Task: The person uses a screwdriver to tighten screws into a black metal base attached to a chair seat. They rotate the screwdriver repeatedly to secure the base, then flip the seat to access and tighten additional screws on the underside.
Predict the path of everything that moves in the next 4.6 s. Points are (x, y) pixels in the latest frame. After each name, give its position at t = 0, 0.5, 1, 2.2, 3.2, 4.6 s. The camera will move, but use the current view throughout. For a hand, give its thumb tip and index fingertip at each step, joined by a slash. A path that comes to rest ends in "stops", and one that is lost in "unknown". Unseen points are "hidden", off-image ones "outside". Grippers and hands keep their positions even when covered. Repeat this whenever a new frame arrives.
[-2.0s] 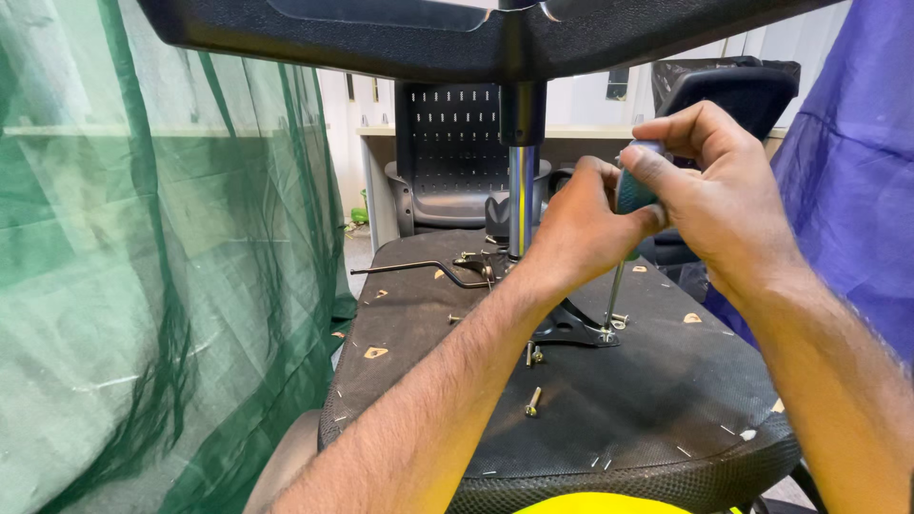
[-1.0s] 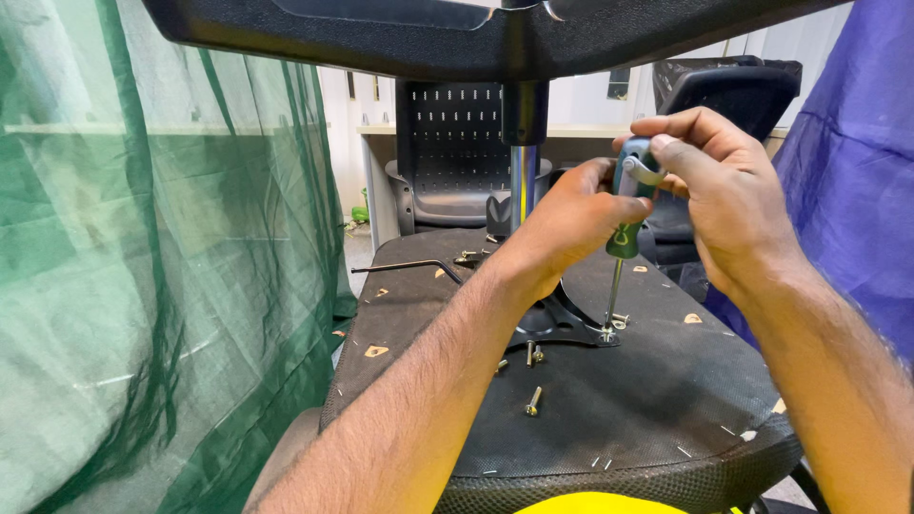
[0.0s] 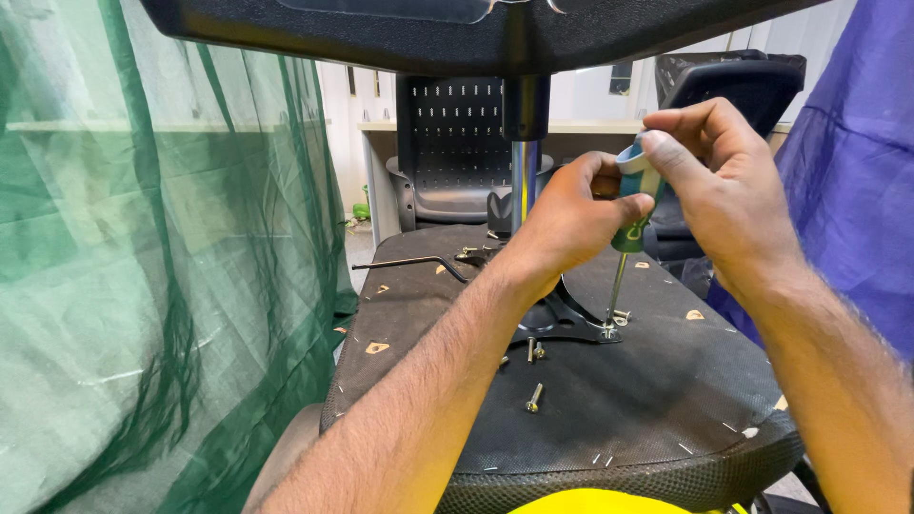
left hand: (649, 198)/(634, 175) (649, 191)/(634, 163) (670, 211)/(628, 186) (653, 200)/(636, 176) (664, 207)/(610, 175) (651, 200)/(615, 156)
right hand: (650, 137)/(651, 124) (645, 142)/(639, 122) (642, 149)/(650, 131) (658, 141)/(649, 124) (619, 171)/(656, 131) (654, 142)/(639, 123)

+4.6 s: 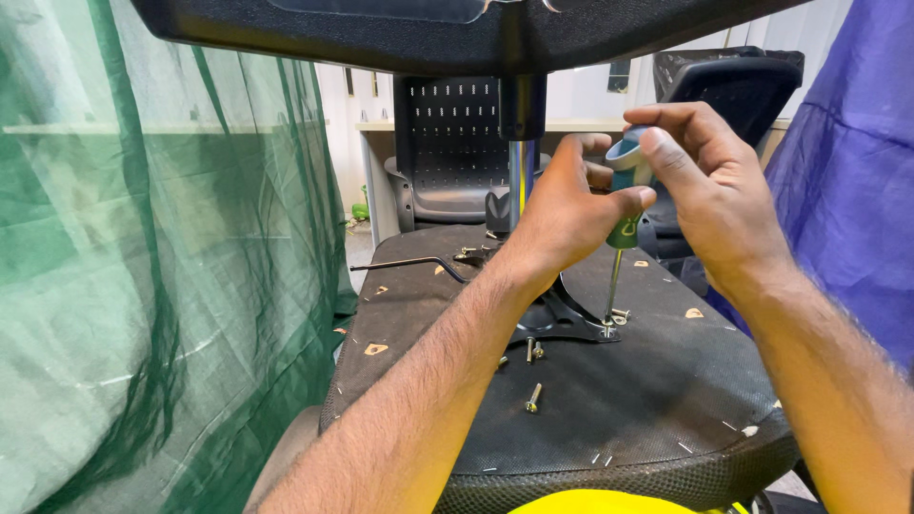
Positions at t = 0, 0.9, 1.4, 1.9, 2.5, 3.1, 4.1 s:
left hand: (646, 196)/(609, 152) (659, 207)/(613, 161) (643, 194)/(623, 164) (659, 190)/(622, 168) (664, 205)/(609, 172) (643, 195)/(619, 173) (660, 212)/(612, 193)
right hand: (647, 138)/(632, 119) (608, 162)/(642, 126) (654, 143)/(643, 117) (628, 154)/(639, 125) (614, 158)/(650, 117) (631, 148)/(634, 120) (633, 154)/(646, 131)

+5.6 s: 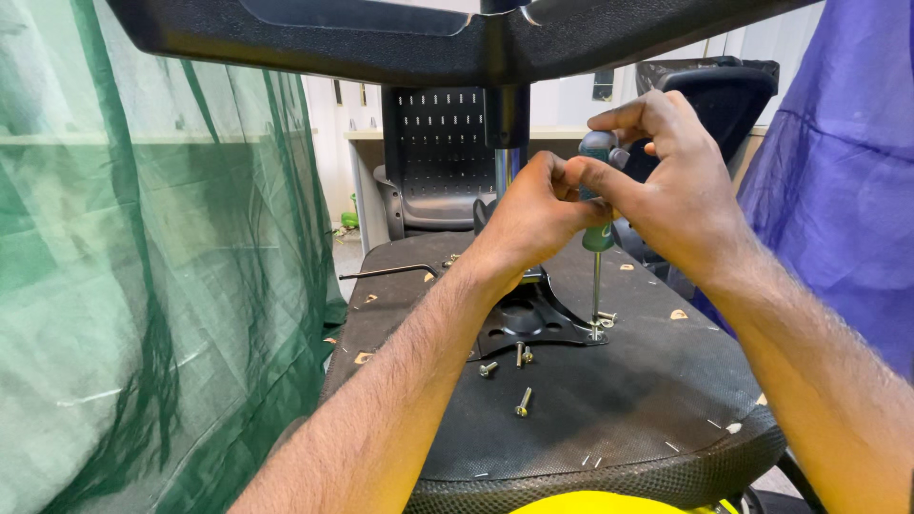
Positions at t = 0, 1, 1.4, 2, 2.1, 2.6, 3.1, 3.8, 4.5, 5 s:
left hand: (613, 209)/(583, 186) (611, 192)/(593, 168) (610, 196)/(585, 175) (605, 189)/(569, 151) (608, 195)/(579, 158) (609, 183)/(599, 144) (622, 198)/(586, 159) (616, 196)/(582, 169) (631, 209)/(586, 188) (622, 194)/(606, 178)
right hand: (571, 176)/(604, 128) (610, 145)/(597, 120) (587, 159)/(597, 123) (604, 158)/(603, 123) (584, 162)/(604, 119) (621, 151)/(611, 119) (585, 159)/(607, 129) (579, 162)/(605, 124) (583, 168)/(617, 127) (615, 147)/(625, 119)

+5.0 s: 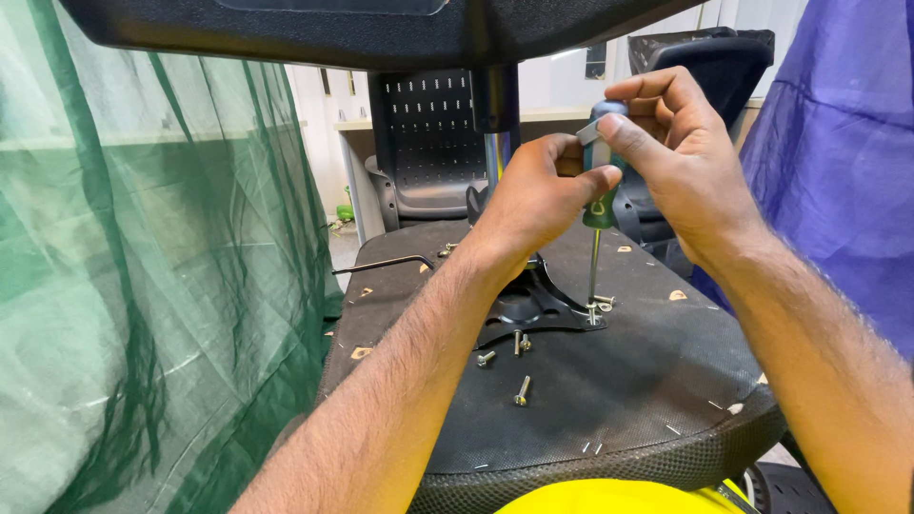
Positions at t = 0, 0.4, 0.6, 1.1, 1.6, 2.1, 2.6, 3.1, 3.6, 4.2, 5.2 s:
green-handled screwdriver: (598, 206) (592, 207) (587, 207) (587, 207) (590, 203) (587, 210) (595, 209) (616, 209) (631, 205) (643, 198) (690, 204)
silver screw: (591, 314) (591, 314) (591, 314) (591, 314) (591, 314) (591, 314) (591, 314) (587, 314) (573, 311) (561, 294) hidden
left hand: (615, 173)/(599, 158) (622, 172)/(586, 159) (607, 172)/(600, 160) (610, 177)/(569, 156) (600, 182)/(586, 167) (601, 206)/(569, 179) (610, 256)/(573, 229) (587, 310)/(580, 302) (562, 313)/(559, 312) (560, 301)/(540, 307) (479, 258)/(475, 257)
right hand: (605, 124)/(615, 94) (584, 135)/(600, 100) (602, 124)/(596, 101) (571, 139)/(595, 98) (596, 135)/(596, 98) (570, 172)/(590, 128) (588, 166)/(605, 126) (617, 155)/(637, 119) (642, 141)/(667, 102) (665, 129)/(701, 91) (719, 142)/(757, 114)

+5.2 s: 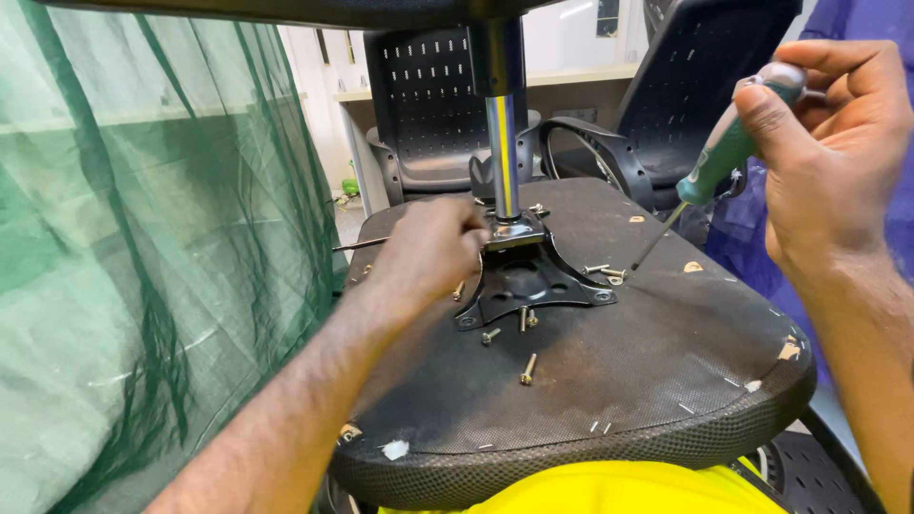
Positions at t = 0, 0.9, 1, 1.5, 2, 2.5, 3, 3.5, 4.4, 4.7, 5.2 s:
green-handled screwdriver: (710, 171) (678, 175) (677, 174) (677, 177) (711, 162) (712, 163) (689, 181) (620, 172) (555, 195) (585, 185) (614, 286)
silver screw: (455, 221) (455, 221) (455, 221) (455, 221) (455, 221) (455, 221) (455, 221) (454, 221) (453, 221) (436, 201) (543, 321)
left hand: (483, 235)/(479, 234) (486, 369)/(458, 327) (511, 390)/(483, 341) (579, 355)/(562, 303) (673, 301)/(617, 268) (619, 341)/(620, 342) (581, 351)/(591, 331) (452, 199)/(447, 196) (454, 216)/(449, 211) (439, 201)/(438, 203) (539, 314)/(542, 309)
right hand: (745, 101)/(790, 67) (710, 120)/(756, 93) (709, 120)/(754, 93) (715, 117)/(758, 87) (743, 98)/(791, 76) (754, 95)/(802, 73) (709, 108)/(752, 74) (571, 164)/(577, 157) (537, 216)/(544, 204) (563, 203)/(565, 199) (583, 324)/(578, 301)

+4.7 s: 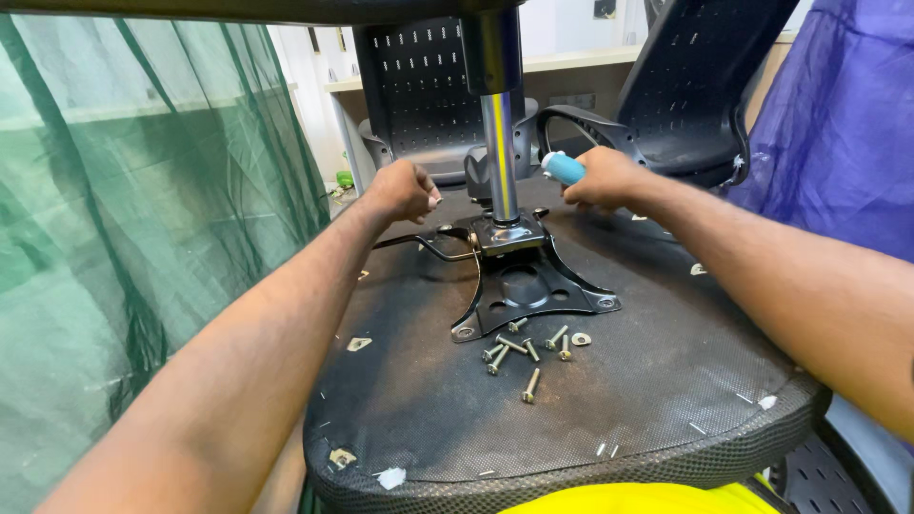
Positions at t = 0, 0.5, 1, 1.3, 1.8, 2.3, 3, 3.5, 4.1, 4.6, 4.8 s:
green-handled screwdriver: (588, 181) (622, 292) (624, 186) (565, 163) (555, 162) (563, 150) (576, 155) (586, 164) (689, 188) (681, 191) (671, 180)
black padded chair seat: (560, 334) (560, 334) (560, 334) (560, 334) (565, 338) (521, 326) (548, 315) (536, 319) (552, 324) (542, 321) (526, 311)
black metal chair base with gas lift: (513, 251) (513, 251) (513, 251) (513, 251) (519, 257) (511, 245) (510, 257) (515, 262) (543, 264) (533, 262) (519, 253)
silver screw: (433, 201) (548, 333) hidden hidden hidden hidden hidden hidden hidden hidden hidden
left hand: (436, 202)/(436, 203) (543, 324)/(546, 319) (488, 393)/(465, 350) (457, 487)/(359, 417) (432, 494)/(411, 422) (329, 381)/(315, 328) (331, 251)/(332, 244) (281, 345)/(340, 348) (332, 436)/(333, 388) (355, 440)/(319, 376) (307, 388)/(327, 368)
right hand: (566, 201)/(568, 197) (591, 333)/(584, 307) (564, 189)/(565, 179) (522, 135)/(507, 134) (529, 94)/(511, 124) (531, 76)/(520, 106) (528, 77)/(525, 106) (539, 99)/(530, 108) (641, 173)/(609, 153) (644, 184)/(597, 163) (631, 173)/(588, 153)

